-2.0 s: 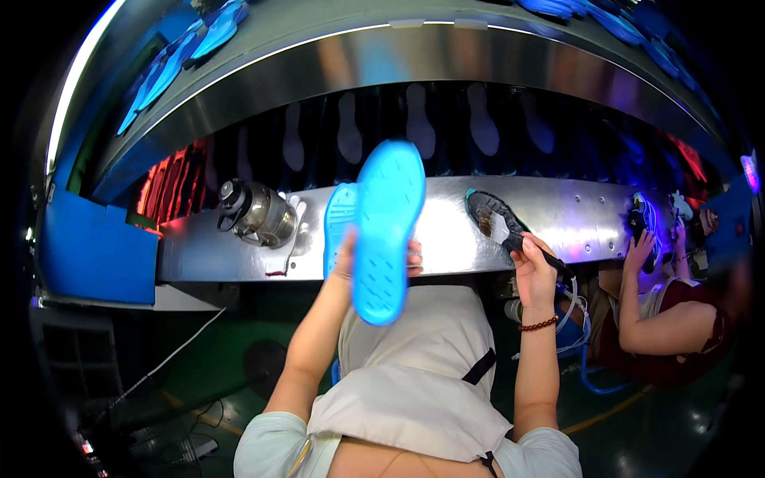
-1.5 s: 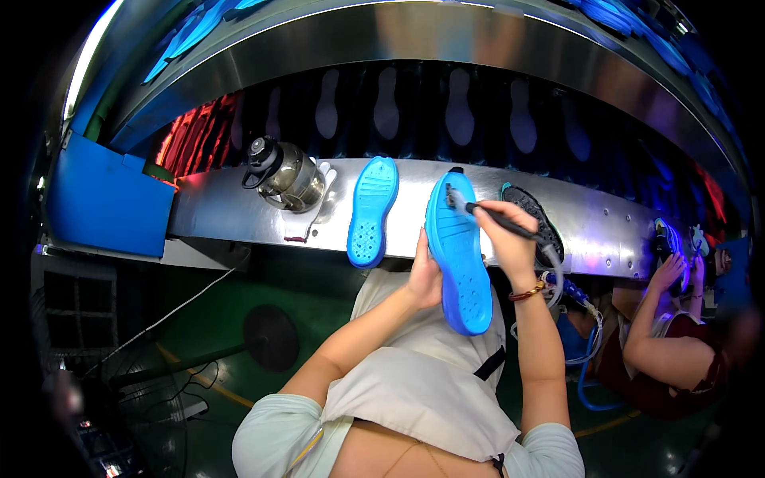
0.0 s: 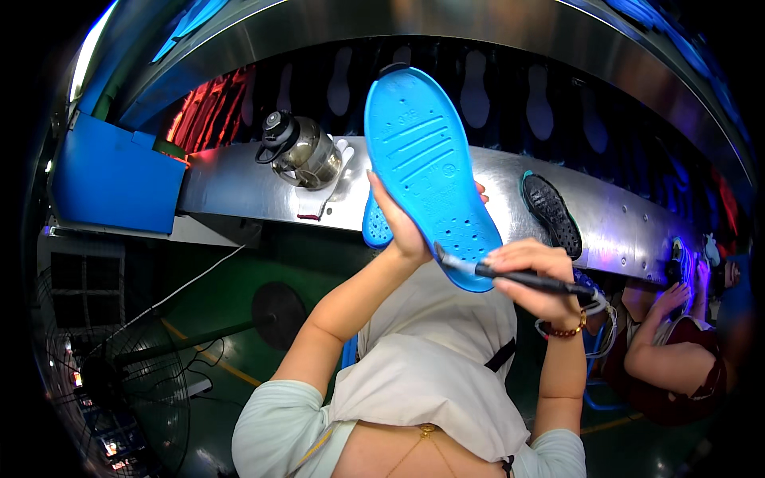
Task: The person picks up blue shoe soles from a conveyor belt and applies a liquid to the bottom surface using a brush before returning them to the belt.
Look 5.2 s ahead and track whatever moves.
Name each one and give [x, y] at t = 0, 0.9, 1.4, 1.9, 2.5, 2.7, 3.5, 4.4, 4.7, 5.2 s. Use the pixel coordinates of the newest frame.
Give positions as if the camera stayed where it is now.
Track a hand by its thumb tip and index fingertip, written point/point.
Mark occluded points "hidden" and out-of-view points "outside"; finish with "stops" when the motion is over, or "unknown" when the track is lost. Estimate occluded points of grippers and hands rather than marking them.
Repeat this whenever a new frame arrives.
black-handled brush with tube: [514, 276] [521, 285] [524, 294] [530, 266] [522, 254] [505, 235] [500, 306] [510, 264] [502, 291] [525, 292]
blue shoe sole: [433, 179] [507, 191] [490, 247] [474, 235] [434, 199] [452, 222] [421, 184] [470, 151] [474, 148] [500, 250]
left hand: [360, 176]/[458, 159] [440, 199]/[482, 181] [472, 225]/[487, 233] [431, 203]/[455, 219] [374, 157]/[441, 154] [409, 174]/[472, 184] [354, 148]/[440, 139] [407, 170]/[458, 159] [415, 160]/[464, 153] [480, 222]/[490, 240]
right hand: [500, 281]/[500, 266] [515, 299]/[512, 280] [512, 303]/[504, 292] [526, 277]/[521, 261] [516, 260]/[516, 241] [491, 240]/[490, 225] [490, 310]/[483, 295] [506, 274]/[506, 254] [491, 300]/[487, 280] [517, 302]/[509, 290]

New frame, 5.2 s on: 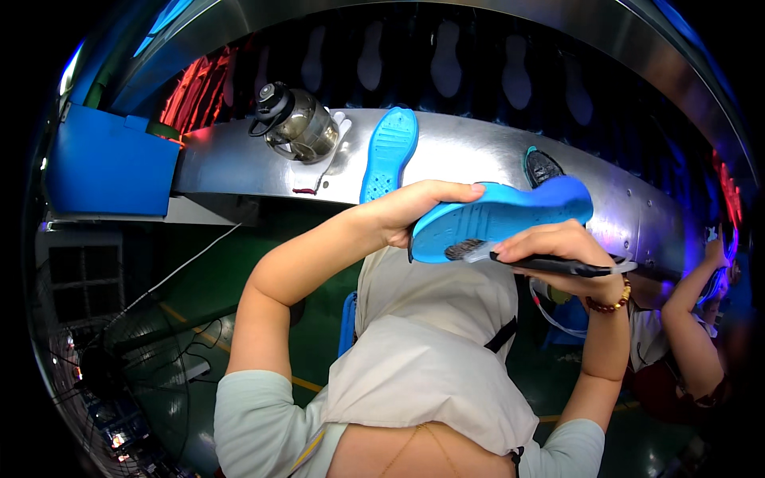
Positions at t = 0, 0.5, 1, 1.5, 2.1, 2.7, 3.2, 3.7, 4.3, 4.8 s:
black-handled brush with tube: [528, 262] [549, 251] [528, 214] [549, 248] [569, 224] [591, 233] [540, 205] [500, 275] [521, 244] [535, 248]
blue shoe sole: [502, 217] [477, 224] [490, 200] [489, 150] outside outside outside outside hidden hidden
blue shoe sole: hidden hidden hidden outside outside outside [485, 227] [450, 199] [461, 190] [428, 156]
left hand: [482, 189]/[492, 209] [454, 195]/[461, 212] [451, 177]/[476, 189] [425, 154]/[456, 153] unknown
right hand: [520, 272]/[512, 259] [538, 263]/[531, 249] [521, 216]/[515, 204] [558, 241]/[544, 241] [579, 221]/[569, 215] [589, 235]/[592, 219] [545, 211]/[538, 195] [481, 271]/[481, 258] [509, 249]/[504, 232] [527, 256]/[529, 235]

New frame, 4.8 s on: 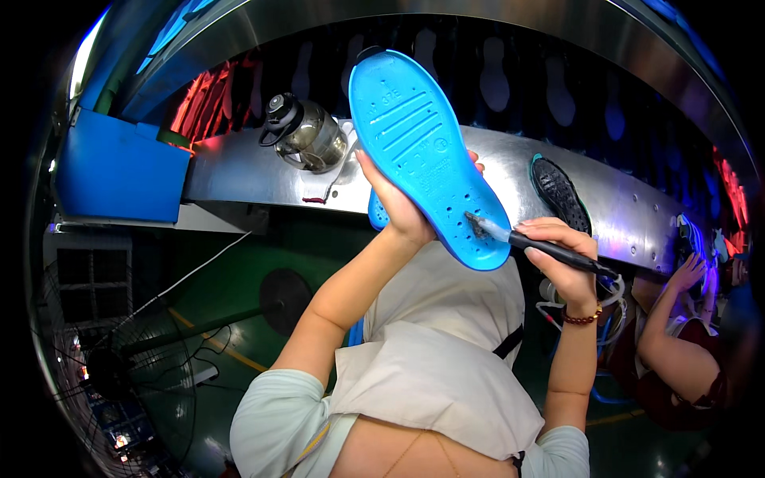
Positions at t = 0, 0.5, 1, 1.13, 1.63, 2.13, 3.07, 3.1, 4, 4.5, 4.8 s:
black-handled brush with tube: [532, 245] [517, 252] [535, 277] [529, 288] [545, 260] [517, 234] [521, 276] [525, 259] [511, 250] [522, 297] [534, 302]
blue shoe sole: [428, 161] [496, 151] [517, 228] [504, 248] [481, 234] [469, 227] [427, 172] [436, 165] [489, 127] [507, 225] [493, 241]
left hand: [351, 157]/[450, 133] [416, 170]/[473, 158] [480, 208]/[499, 221] [486, 221]/[494, 234] [435, 200]/[460, 217] [428, 166]/[491, 180] [357, 124]/[445, 115] [360, 122]/[448, 114] [430, 145]/[469, 133] [481, 193]/[496, 213] [477, 212]/[480, 230]
right hand: [525, 254]/[525, 233] [515, 257]/[510, 237] [529, 291]/[522, 275] [522, 299]/[512, 286] [540, 276]/[534, 259] [505, 240]/[503, 225] [519, 280]/[516, 262] [527, 269]/[524, 250] [505, 266]/[502, 249] [512, 299]/[501, 287] [524, 301]/[512, 291]

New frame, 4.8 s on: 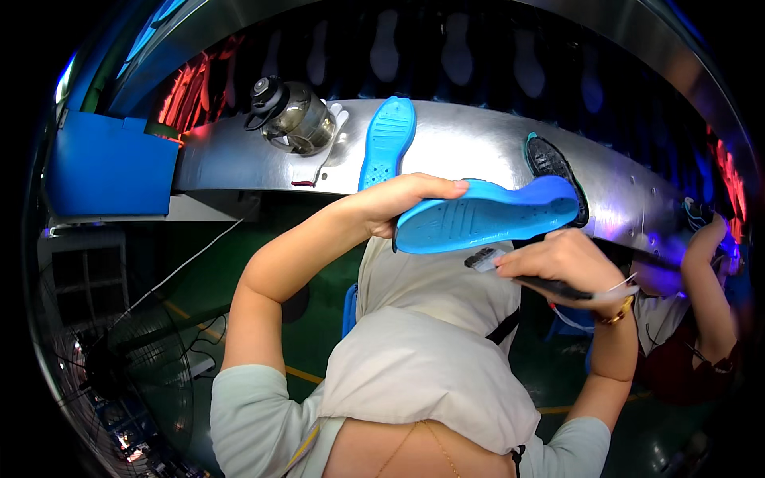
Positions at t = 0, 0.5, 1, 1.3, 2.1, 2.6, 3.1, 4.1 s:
black-handled brush with tube: [532, 280] [553, 188] [586, 207] [574, 213] [586, 216] [620, 222] [581, 210] [553, 223]
blue shoe sole: [488, 215] [496, 169] outside outside stops
blue shoe sole: hidden hidden hidden hidden hidden [493, 126] [511, 198] [506, 189]
left hand: [470, 183]/[475, 203] [453, 150]/[484, 166] outside unknown
right hand: [522, 278]/[509, 267] [544, 188]/[537, 174] [593, 206]/[584, 193] [581, 209]/[575, 199] [591, 218]/[587, 206] [620, 220]/[623, 206] [584, 212]/[579, 196] [540, 226]/[534, 207]

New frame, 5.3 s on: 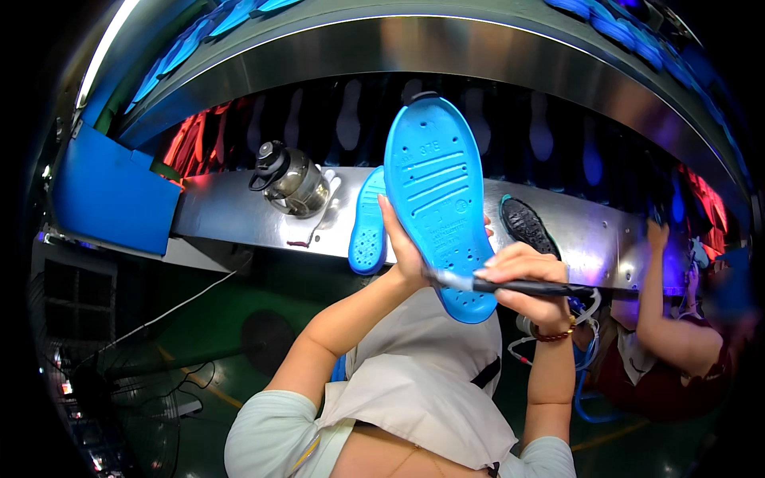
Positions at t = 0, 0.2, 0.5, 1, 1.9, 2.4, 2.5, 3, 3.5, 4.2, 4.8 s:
black-handled brush with tube: [502, 286] [501, 274] [501, 289] [515, 272] [513, 309] [535, 306] [525, 314] [553, 274] [495, 262] [476, 324] [494, 315]
blue shoe sole: [440, 209] [428, 193] [415, 185] [421, 177] [518, 230] [488, 266] [486, 269] [474, 245] [450, 252] [431, 219] [418, 192]
left hand: [375, 195]/[467, 191] [358, 189]/[456, 175] [343, 180]/[438, 157] [348, 164]/[446, 150] [466, 229]/[503, 215] [468, 238]/[484, 251] [469, 242]/[487, 253] [433, 216]/[461, 227] [411, 203]/[469, 216] [377, 183]/[452, 178] [352, 159]/[436, 143]
right hand: [498, 293]/[491, 277] [498, 285]/[494, 267] [499, 297]/[496, 279] [507, 284]/[506, 265] [510, 311]/[504, 289] [530, 319]/[524, 304] [524, 322]/[516, 310] [543, 295]/[541, 276] [489, 262]/[487, 250] [468, 330]/[459, 316] [489, 325]/[485, 309]

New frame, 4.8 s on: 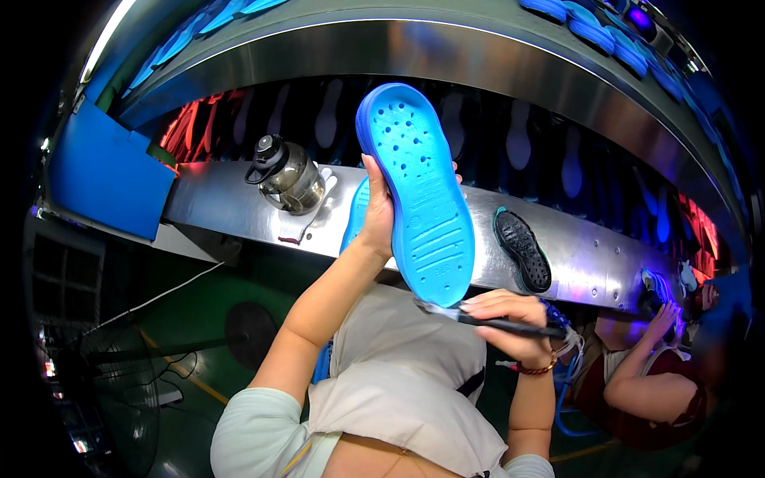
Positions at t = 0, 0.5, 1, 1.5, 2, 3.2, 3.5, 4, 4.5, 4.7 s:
black-handled brush with tube: [484, 320] [514, 278] [524, 276] [497, 279] [490, 306] [530, 247] [532, 258] [525, 282] [520, 284] [524, 306]
blue shoe sole: [417, 195] [431, 172] [506, 165] [501, 158] [509, 170] [491, 235] [480, 233] outside outside outside
blue shoe sole: [544, 7] [544, 7] [544, 7] [544, 7] [544, 7] [544, 7] [544, 7] [544, 7] [544, 7] outside
left hand: [356, 156]/[439, 149] [369, 125]/[459, 124] [459, 197]/[487, 180] [433, 172]/[474, 170] [438, 167]/[478, 173] [455, 211]/[480, 226] [452, 218]/[466, 227] [289, 1]/outside outside [518, 12]/outside
right hand: [478, 330]/[476, 313] [517, 281]/[514, 267] [531, 280]/[529, 263] [492, 283]/[495, 265] [475, 313]/[474, 296] [527, 249]/[521, 239] [523, 247]/[525, 239] [531, 277]/[523, 271] [520, 280]/[514, 273] [521, 299]/[518, 293]

